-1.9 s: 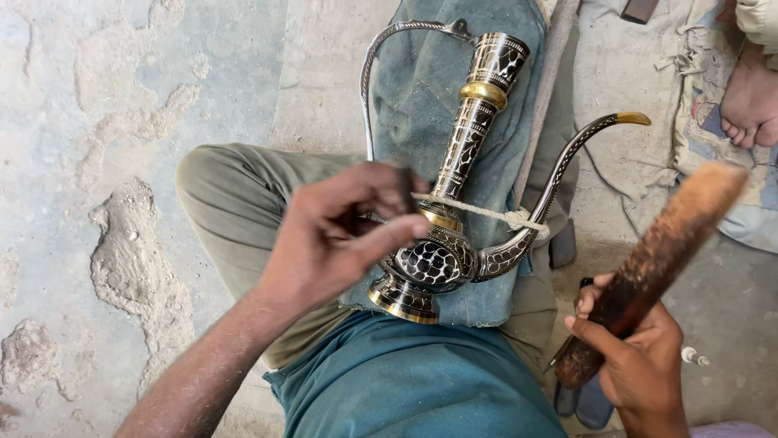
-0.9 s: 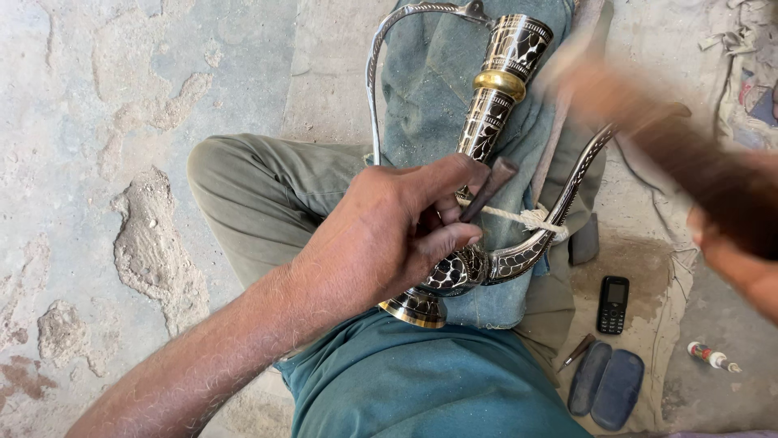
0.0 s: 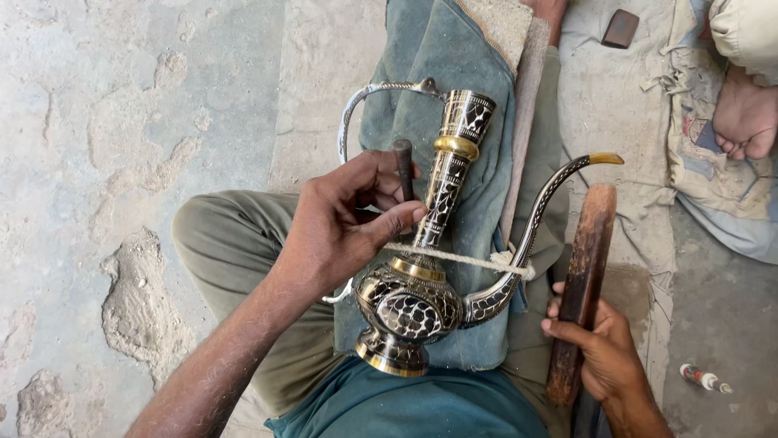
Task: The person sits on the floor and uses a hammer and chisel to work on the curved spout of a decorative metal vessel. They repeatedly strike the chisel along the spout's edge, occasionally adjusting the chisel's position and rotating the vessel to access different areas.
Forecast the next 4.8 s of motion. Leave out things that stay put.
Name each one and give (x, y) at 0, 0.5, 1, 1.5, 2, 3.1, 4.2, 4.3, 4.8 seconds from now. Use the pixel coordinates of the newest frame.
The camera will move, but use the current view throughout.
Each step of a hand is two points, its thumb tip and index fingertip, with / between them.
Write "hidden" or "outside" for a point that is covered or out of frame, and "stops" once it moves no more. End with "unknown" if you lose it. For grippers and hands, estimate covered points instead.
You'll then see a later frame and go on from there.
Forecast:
small steel chisel: (405, 174) (427, 142) (439, 157) (437, 153) (404, 156) (347, 217) (327, 200) (324, 184) (412, 233)
wooden mallet stick: (581, 294) (594, 272) (580, 255) (707, 239) hidden (561, 304) (561, 304) (561, 304) (539, 304)
left hand: (419, 212)/(416, 173) (434, 179)/(430, 142) (439, 185)/(444, 153) (436, 187)/(440, 140) (414, 183)/(412, 145) (373, 229)/(363, 204) (345, 201)/(330, 176) (340, 196)/(318, 166) (424, 283)/(427, 230)
right hand: (549, 325)/(557, 290) (558, 306)/(567, 274) (556, 292)/(562, 273) (647, 229)/(665, 186) (653, 197)/(672, 155) (502, 311)/(527, 253) (557, 260)/(582, 223) (529, 300)/(543, 253) (520, 325)/(544, 265)

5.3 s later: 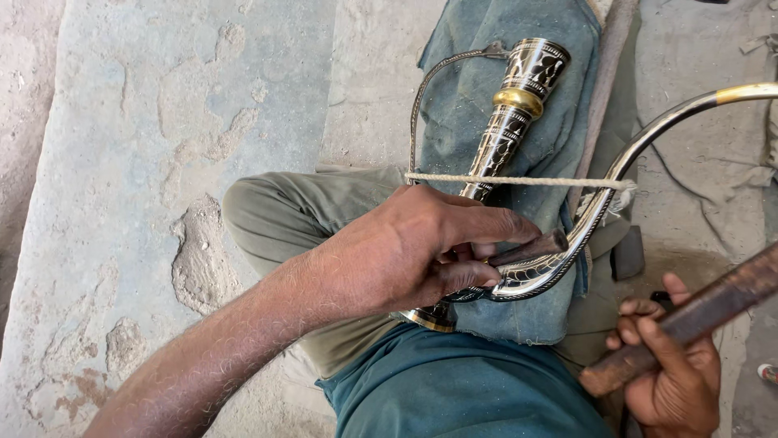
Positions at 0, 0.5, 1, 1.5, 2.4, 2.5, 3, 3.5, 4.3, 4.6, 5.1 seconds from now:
small steel chisel: (525, 251) (535, 265) (526, 274) (511, 275) (505, 272) (507, 271) (505, 275) (503, 273) (520, 271) (534, 259) (534, 236)
wooden mallet stick: (693, 319) (708, 321) (725, 301) (693, 308) (691, 292) (736, 286) (728, 296) (667, 299) (689, 398) (700, 315) (719, 260)
left hand: (499, 284)/(539, 234) (514, 287)/(587, 251) (493, 298)/(553, 261) (481, 300)/(542, 249) (473, 301)/(536, 246) (468, 301)/(532, 248) (474, 305)/(533, 251) (466, 302)/(522, 258) (482, 301)/(530, 255) (499, 285)/(542, 236) (511, 268)/(526, 237)
right hand: (644, 327)/(665, 282) (642, 377)/(629, 363) (637, 350)/(657, 319) (642, 338)/(662, 299) (661, 354)/(667, 310) (657, 348)/(672, 315) (650, 332)/(666, 300) (653, 347)/(670, 307) (621, 338)/(631, 357) (627, 306)/(645, 281) (616, 323)/(637, 294)

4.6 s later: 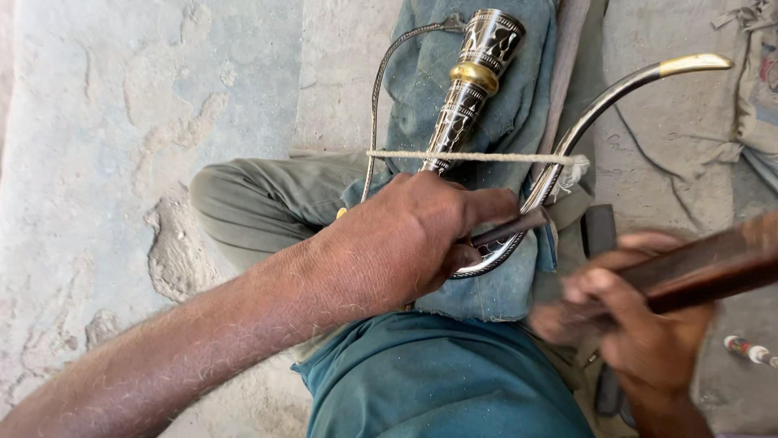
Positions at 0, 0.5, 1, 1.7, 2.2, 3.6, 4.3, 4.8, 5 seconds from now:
engraved black and gold metal ewer: (428, 180) (428, 180) (428, 180) (428, 180) (428, 180) (443, 205) (440, 197) stops
small steel chisel: (507, 229) (506, 206) (436, 234) (370, 223) (328, 216) (347, 214) (361, 208) (433, 185) (456, 220)
wooden mallet stick: (669, 280) (682, 230) (737, 286) (433, 221) (615, 249) (535, 324) (553, 285) (630, 291) (629, 298)
left hand: (472, 257)/(515, 206) (484, 239)/(498, 206) (468, 245)/(452, 227) (441, 260)/(447, 238) (368, 222)/(342, 201) (369, 211)/(345, 183) (362, 225)/(377, 204) (423, 234)/(455, 178) (432, 251)/(471, 208)
right hand: (602, 277)/(620, 252) (594, 296)/(614, 267) (634, 309)/(674, 244) (612, 271)/(655, 229) (587, 261)/(600, 244) (530, 232)/(535, 217) (527, 285)/(554, 237) (614, 313)/(622, 275) (585, 314)/(603, 284)

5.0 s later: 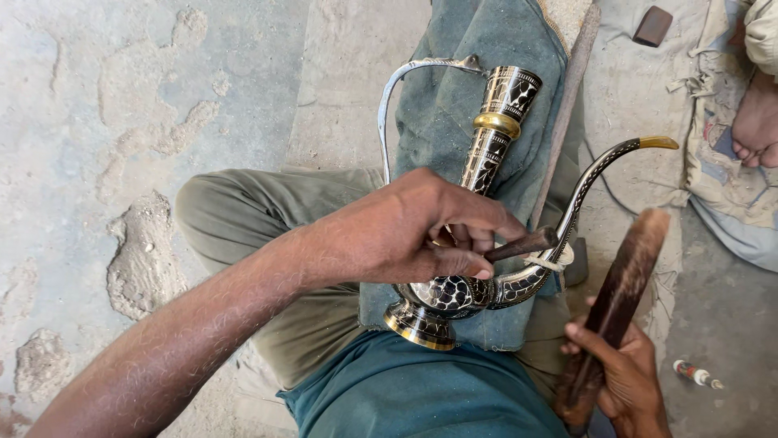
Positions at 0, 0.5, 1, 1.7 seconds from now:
small steel chisel: (518, 247) (529, 245) (522, 247) (530, 263)
wooden mallet stick: (614, 316) (691, 341) (734, 376) (740, 327)
left hand: (493, 275)/(533, 237) (492, 281)/(554, 235) (489, 275)/(539, 230) (486, 283)/(559, 238)
right hand: (573, 329)/(586, 301) (605, 355)/(630, 321) (662, 350)/(693, 337) (673, 366)/(686, 352)

